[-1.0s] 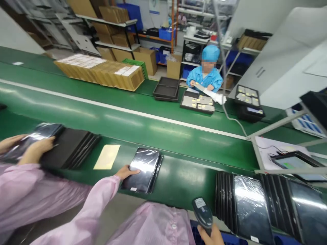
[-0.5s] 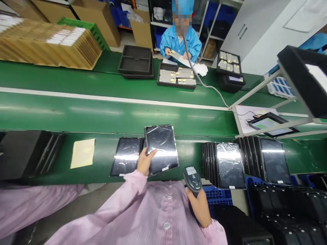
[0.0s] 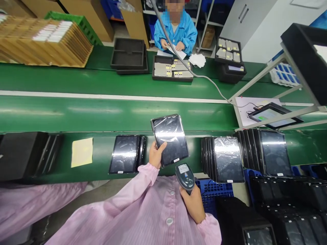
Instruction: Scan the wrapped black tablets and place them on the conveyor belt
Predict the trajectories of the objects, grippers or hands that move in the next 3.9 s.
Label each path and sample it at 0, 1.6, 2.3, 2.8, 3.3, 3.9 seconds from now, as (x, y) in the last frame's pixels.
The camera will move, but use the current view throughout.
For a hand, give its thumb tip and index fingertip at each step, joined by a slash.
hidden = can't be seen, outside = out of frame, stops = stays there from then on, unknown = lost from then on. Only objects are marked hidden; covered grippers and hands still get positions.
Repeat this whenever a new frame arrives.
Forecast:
wrapped black tablet: (170, 139) (233, 162) (227, 160) stops
wrapped black tablet: (124, 154) (124, 154) (124, 152) (143, 145) (152, 140) (158, 143)
handheld barcode scanner: (185, 178) hidden (175, 173) (163, 175) (169, 177) (183, 188)
left hand: (167, 142)/(163, 141) (225, 144)/(224, 135) (126, 153)/(117, 153) (139, 145)/(140, 144) (150, 141)/(150, 140) (157, 142)/(155, 140)

